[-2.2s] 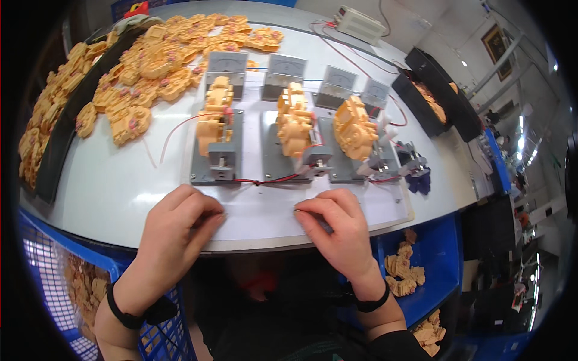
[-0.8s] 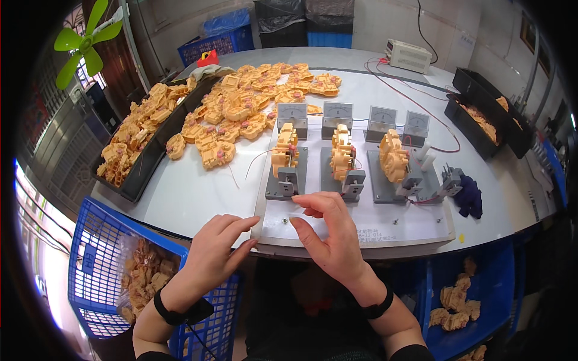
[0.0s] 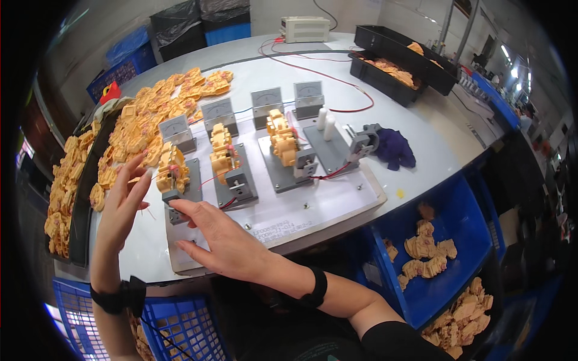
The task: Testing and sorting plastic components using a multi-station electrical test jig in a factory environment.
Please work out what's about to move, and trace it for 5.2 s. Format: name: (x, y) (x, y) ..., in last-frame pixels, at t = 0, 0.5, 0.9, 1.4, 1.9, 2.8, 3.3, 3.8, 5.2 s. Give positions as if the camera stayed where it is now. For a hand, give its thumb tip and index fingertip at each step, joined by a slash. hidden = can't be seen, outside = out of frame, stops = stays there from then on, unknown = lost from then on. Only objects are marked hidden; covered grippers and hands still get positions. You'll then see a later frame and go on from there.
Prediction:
yellow plastic gearbox: (172, 170) (139, 147) (388, 223) hidden hidden hidden hidden hidden hidden
left hand: (144, 177)/(142, 158) (130, 146)/(127, 116) (259, 293)/(263, 239) (197, 254)/(203, 240) (193, 258)/(186, 244) (189, 255)/(185, 241) (191, 256)/(187, 240) (210, 263)/(202, 246) (212, 261)/(204, 245)
right hand: (182, 246)/(174, 200) (171, 255)/(162, 208) (390, 217)/(385, 194) (479, 261)/(485, 259) (244, 237)/(248, 227) (236, 233)/(249, 230) (240, 234)/(252, 230) (261, 235)/(257, 228) (263, 235)/(259, 229)

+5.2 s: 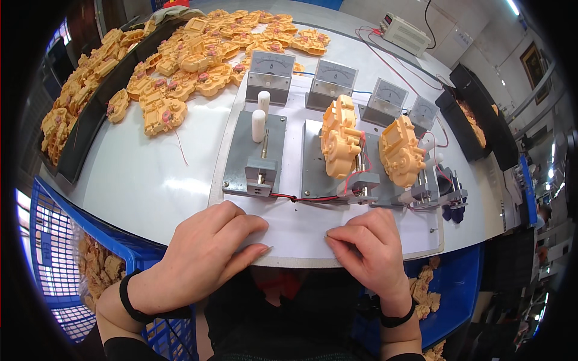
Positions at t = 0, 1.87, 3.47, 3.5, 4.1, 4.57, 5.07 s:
right hand: (330, 240)/(335, 235) (341, 239)/(346, 230) (331, 241)/(337, 235) (330, 242)/(337, 236) (322, 232)/(329, 228) (326, 233)/(343, 208) (344, 216)/(375, 174)

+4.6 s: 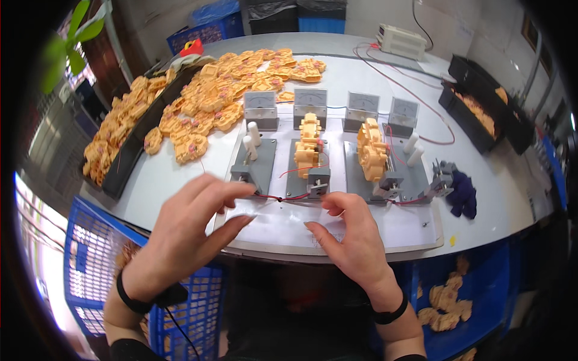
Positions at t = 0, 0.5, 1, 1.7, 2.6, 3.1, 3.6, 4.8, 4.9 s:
yellow plastic gearbox: (308, 145) (308, 145) (305, 147) (509, 310) hidden hidden hidden hidden hidden
left hand: (245, 221)/(250, 191) (280, 145)/(303, 112) (290, 162)/(311, 158) (277, 271)/(288, 196) (234, 236)/(235, 231) (230, 237)/(231, 229) (229, 237)/(232, 230) (237, 247)/(235, 239) (237, 247)/(235, 239)
right hand: (310, 230)/(320, 206) (323, 213)/(344, 174) (295, 218)/(304, 192) (504, 309)/(515, 307) (366, 231)/(368, 224) (361, 227)/(366, 226) (359, 227)/(365, 224) (367, 236)/(371, 229) (367, 236)/(371, 231)

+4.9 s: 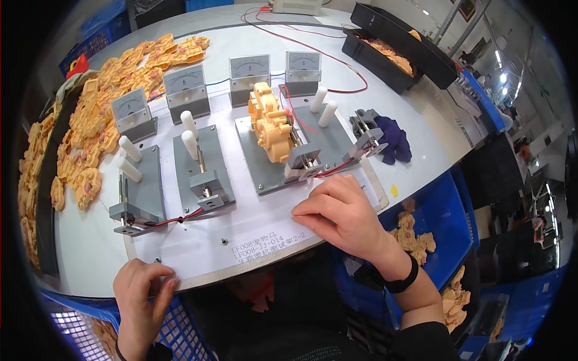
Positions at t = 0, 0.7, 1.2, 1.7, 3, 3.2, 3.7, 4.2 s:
left hand: (172, 281)/(164, 275) (174, 280)/(168, 275) (175, 279)/(170, 274) (174, 279)/(170, 274) (192, 282)/(184, 275) (190, 285)/(182, 276) (181, 279)/(173, 271) (176, 278)/(175, 269)

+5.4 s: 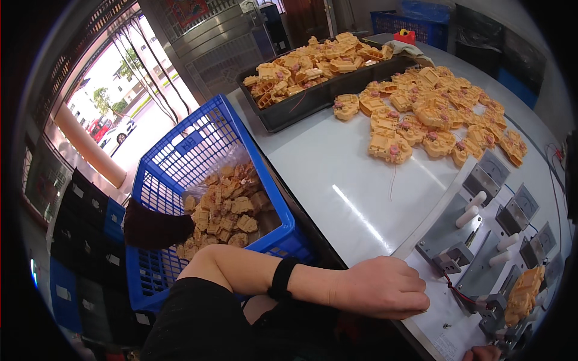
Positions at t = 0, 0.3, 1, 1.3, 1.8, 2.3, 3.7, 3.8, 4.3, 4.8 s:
yellow plastic gearbox: (524, 295) (524, 295) (524, 295) (524, 295) (524, 295) (524, 295) (524, 295) (524, 295) (524, 295) (523, 268)
right hand: (469, 351)/(476, 348) (472, 351)/(475, 350) (472, 351)/(475, 352) (472, 352)/(474, 352) (475, 350)/(479, 349) (476, 353)/(480, 351) (466, 334)/(473, 334) (473, 338)/(483, 336) (484, 328)/(519, 313) (479, 327)/(503, 313)

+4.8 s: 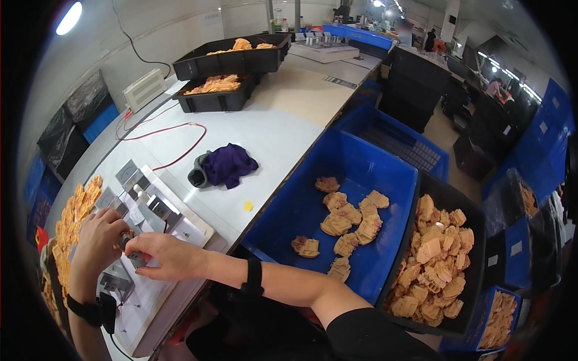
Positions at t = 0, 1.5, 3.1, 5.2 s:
yellow plastic gearbox: hidden hidden outside (75, 308)
right hand: (144, 272)/(130, 252) (269, 137)/(260, 135) (164, 341)/(167, 338) (161, 351)/(157, 349)

